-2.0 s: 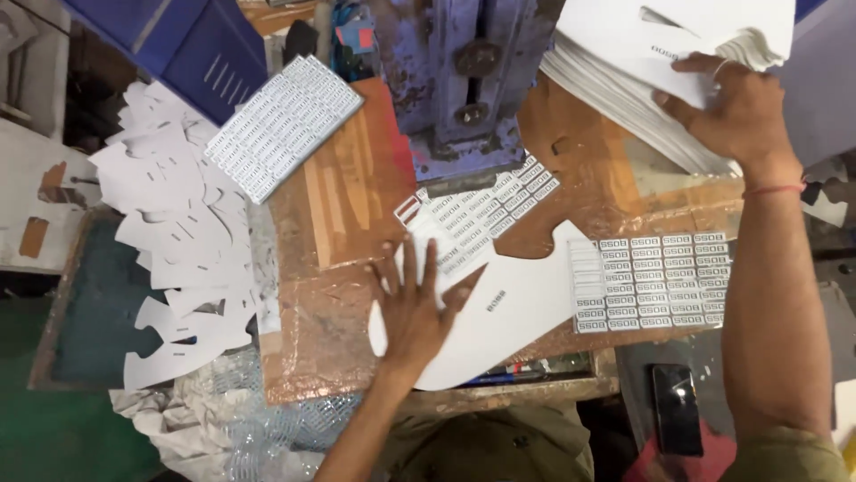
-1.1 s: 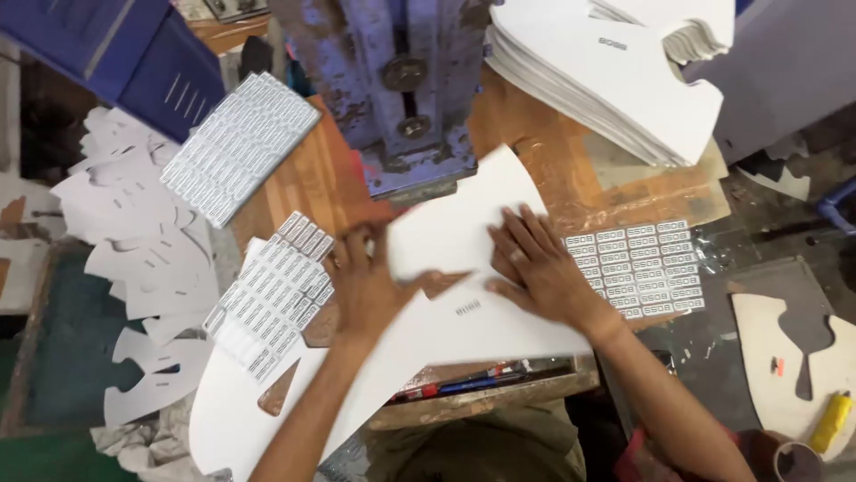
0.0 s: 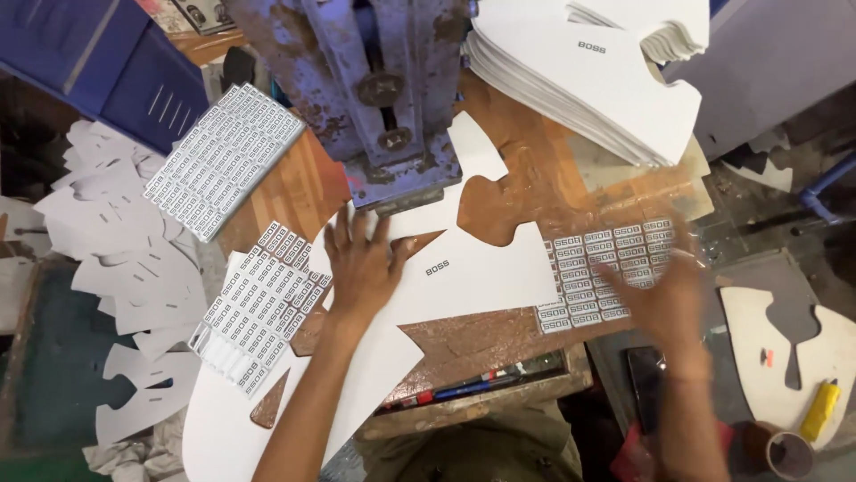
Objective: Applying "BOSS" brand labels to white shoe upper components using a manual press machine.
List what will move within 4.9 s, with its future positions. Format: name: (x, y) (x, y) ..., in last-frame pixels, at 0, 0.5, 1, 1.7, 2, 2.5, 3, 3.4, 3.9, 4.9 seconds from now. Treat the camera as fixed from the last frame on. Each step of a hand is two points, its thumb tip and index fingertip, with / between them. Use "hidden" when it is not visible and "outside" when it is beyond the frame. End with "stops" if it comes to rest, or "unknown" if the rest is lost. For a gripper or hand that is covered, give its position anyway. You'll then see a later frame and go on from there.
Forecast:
clear BOSS label sheet: (261, 307) (261, 307) (261, 307) (261, 307) (261, 307) (261, 307) (261, 307) (246, 316) (395, 301) (554, 253)
clear BOSS label sheet: (606, 276) (480, 263) (452, 182) (458, 181) stops
white shoe upper: (278, 395) (278, 395) (278, 395) (278, 395) (278, 395) (278, 395) (278, 395) (270, 404) (364, 362) (79, 323)
white shoe upper: (425, 244) (369, 248) (336, 269) (337, 265) (338, 263) (350, 261) (355, 271) (285, 282) stops
left hand: (408, 242)/(380, 213) (423, 270)/(401, 221) (421, 270)/(386, 228) (418, 271)/(388, 230) (417, 271)/(386, 230) (417, 271)/(386, 230) (417, 273)/(386, 231) (232, 340)/(192, 325) (352, 323)/(350, 301) (160, 360)/(138, 343)
right hand: (593, 266)/(626, 232) (548, 267)/(548, 256) (493, 172)/(496, 173) (495, 175)/(497, 172) (494, 176)/(496, 175) (496, 177)/(501, 175) (498, 181)/(502, 184) (553, 232)/(560, 203) (457, 275)/(448, 248) (603, 251)/(614, 244)

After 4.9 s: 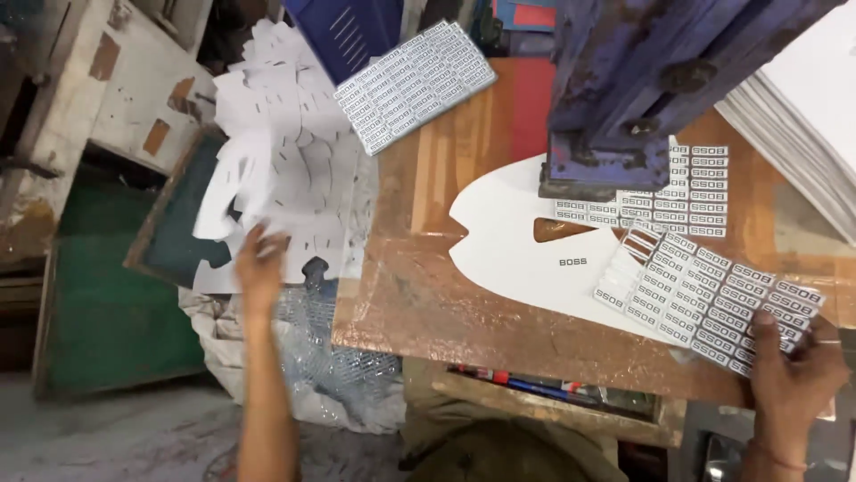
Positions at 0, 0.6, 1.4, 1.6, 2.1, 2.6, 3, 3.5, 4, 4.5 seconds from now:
clear BOSS label sheet: (709, 297) (808, 335) (808, 335) (808, 335) (808, 335) outside (638, 222) (654, 158) (664, 146) (669, 148)
clear BOSS label sheet: (649, 195) (632, 187) (412, 235) (396, 243) stops
white shoe upper: (568, 234) (585, 240) (375, 317) stops
white shoe upper: (816, 87) (816, 87) (615, 256) (553, 302) (561, 233) (560, 231) (563, 236) (568, 232) (573, 225) (579, 225)
left hand: (283, 240)/(272, 217) (515, 174)/(508, 149) (479, 204)/(497, 190) (542, 291)/(516, 218) (554, 214)/(537, 154) (547, 233)/(535, 188) (538, 262)/(536, 217) (561, 256)/(544, 198) stops
right hand: (763, 318)/(780, 316) (844, 192)/outside (669, 376)/(654, 340) (618, 360)/(625, 333) (623, 254)/(655, 206) outside (683, 236)/(686, 219) (688, 167)/(689, 167) (692, 163)/(695, 165) (693, 161)/(697, 166)

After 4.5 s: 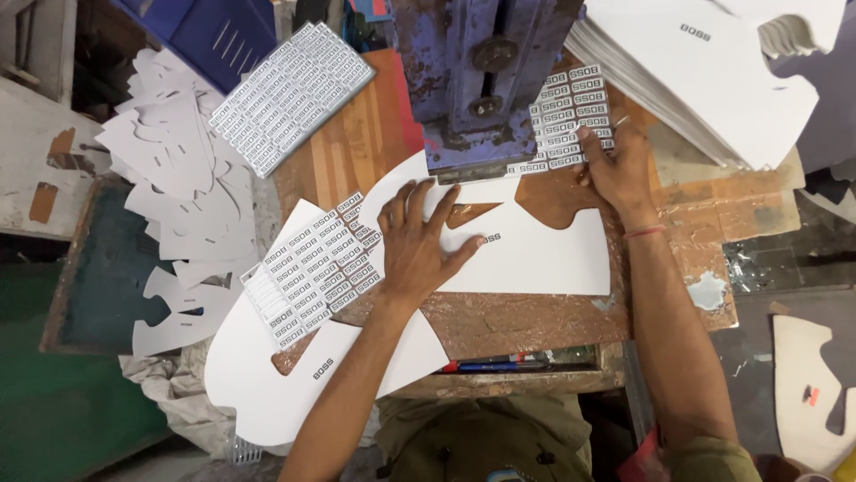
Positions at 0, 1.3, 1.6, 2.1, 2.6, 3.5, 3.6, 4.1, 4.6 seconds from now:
clear BOSS label sheet: (546, 126) (546, 129) (545, 127) (549, 127) (555, 134) (555, 134) (555, 134) (555, 134) (532, 140)
clear BOSS label sheet: (313, 268) (313, 268) (313, 268) (313, 268) (285, 308) outside (461, 398) (610, 247) (684, 291)
white shoe upper: (306, 351) (306, 351) (306, 351) (306, 351) (299, 378) (430, 308) (430, 303) (133, 225) hidden
white shoe upper: (479, 218) (482, 217) (480, 215) (482, 223) (492, 247) (492, 247) (492, 247) (492, 247) (466, 237)
left hand: (482, 241)/(454, 190) (481, 242)/(453, 189) (481, 242)/(453, 189) (483, 241)/(456, 188) (256, 333)/(229, 304) (424, 246)/(418, 247) (413, 256)/(412, 236) (247, 277)/(231, 253) (432, 168)/(411, 157)
right hand: (582, 128)/(586, 131) (578, 130)/(586, 137) (579, 129)/(587, 136) (583, 128)/(591, 133) (649, 247)/(657, 220) (491, 433)/(477, 427) (544, 354)/(535, 345) (661, 257)/(670, 256) (698, 145)/(773, 97)

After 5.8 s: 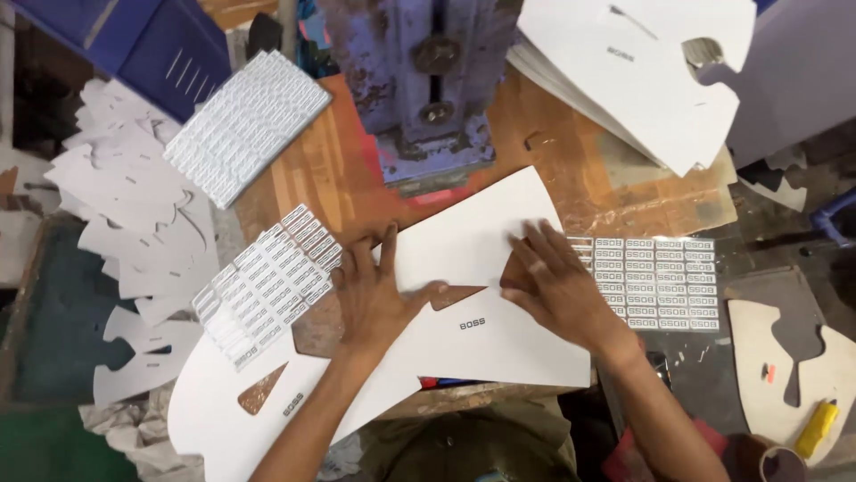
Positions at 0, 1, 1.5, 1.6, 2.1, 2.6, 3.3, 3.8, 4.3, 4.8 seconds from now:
clear BOSS label sheet: (267, 285) (267, 285) (267, 285) (267, 285) (267, 285) (267, 285) (267, 285) (267, 285) (372, 327) (413, 475)
clear BOSS label sheet: (646, 283) (676, 288) (494, 166) (490, 156) (489, 150) stops
white shoe upper: (274, 388) (274, 388) (274, 388) (274, 388) (274, 388) (274, 388) (274, 388) (274, 388) (349, 388) (410, 311)
white shoe upper: (459, 297) (440, 229) (429, 234) (423, 227) (419, 222) (417, 223) (416, 221) (404, 238) stops
left hand: (446, 290)/(393, 227) (435, 245)/(411, 205) (441, 256)/(406, 205) (440, 256)/(409, 207) (440, 248)/(415, 203) (439, 249)/(415, 205) (439, 251)/(414, 207) (330, 274)/(269, 232) (308, 363)/(299, 339) (391, 243)/(397, 256)
right hand: (505, 296)/(516, 241) (715, 293)/(730, 272) (533, 156)/(537, 153) (528, 150)/(530, 153) (529, 142)/(533, 144) (529, 143)/(531, 148) (529, 143)/(534, 146) (565, 177)/(579, 151) (450, 321)/(479, 220) (478, 421)/(465, 413)

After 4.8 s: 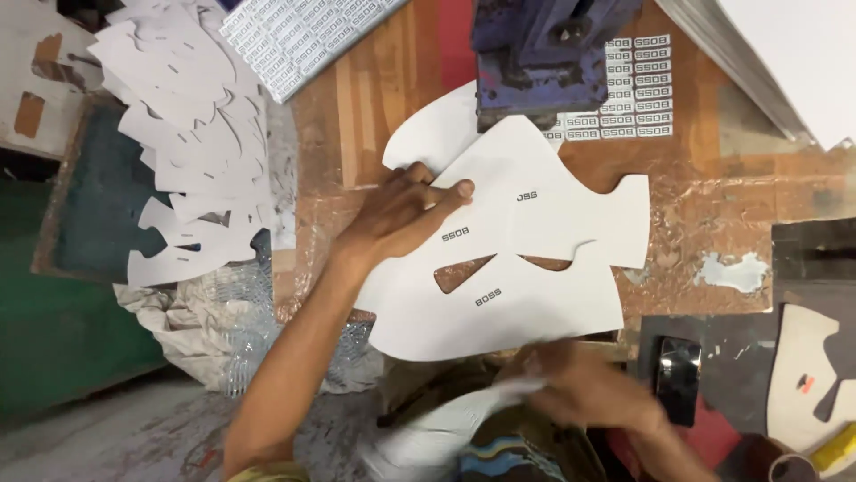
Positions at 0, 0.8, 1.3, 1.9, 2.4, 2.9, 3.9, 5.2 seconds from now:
clear BOSS label sheet: (448, 428) (622, 341) (764, 269) (764, 269) (764, 269) (769, 290) (564, 166) (570, 162)
clear BOSS label sheet: (611, 94) (611, 94) (422, 169) (351, 215) stops
white shoe upper: (475, 268) (130, 65) hidden hidden hidden hidden hidden hidden
white shoe upper: (568, 208) (507, 174) (394, 254) (322, 310) stops
white shoe upper: (796, 40) (796, 40) outside (528, 258) (532, 189) (535, 173) (516, 178) (520, 174)
left hand: (467, 191)/(463, 206) (452, 114)/(431, 81) (337, 211)/(317, 191) (465, 216)/(456, 167) (495, 163)/(468, 105) (500, 192)/(484, 143) (467, 202)/(482, 148) (454, 205)/(456, 149)

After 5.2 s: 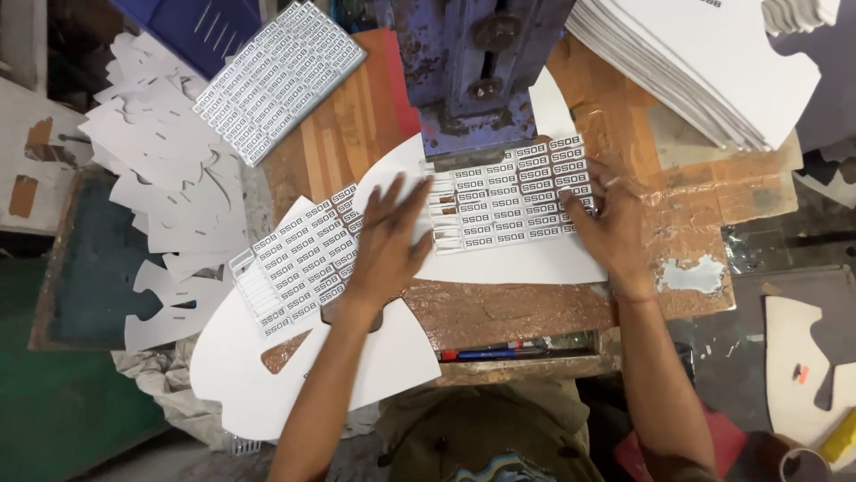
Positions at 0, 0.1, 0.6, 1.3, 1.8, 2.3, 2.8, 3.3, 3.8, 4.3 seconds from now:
clear BOSS label sheet: (510, 195) (506, 203) (506, 203) (506, 203) (506, 203) (514, 211) (328, 343) (314, 337) stops
clear BOSS label sheet: (301, 260) (301, 260) (428, 314) (553, 305) (630, 228) (697, 261) stops
white shoe upper: (300, 352) (300, 352) (398, 378) (439, 300) (83, 171) hidden hidden hidden hidden hidden
white shoe upper: (468, 210) (471, 215) (471, 215) (471, 215) (471, 215) (487, 223) (301, 339) (291, 331) stops
white shoe upper: (706, 13) (706, 13) (706, 13) (706, 13) (706, 13) (706, 13) outside outside (486, 268) (483, 215)
left hand: (418, 242)/(412, 191) (341, 255)/(286, 210) (341, 340)/(341, 313) (401, 267)/(397, 234) (292, 242)/(266, 219) (429, 174)/(404, 154) (305, 288)/(270, 254) (374, 265)/(361, 214) (464, 257)/(410, 194) (463, 200)/(407, 147)
right hand: (569, 203)/(576, 171) (594, 230)/(604, 192) (493, 320)/(538, 220) (591, 330)/(590, 307) (667, 262)/(673, 259) (721, 105)/(732, 119) (778, 50)/(777, 60) (825, 167)/(821, 159) (531, 271)/(546, 216) (646, 252)/(697, 222)

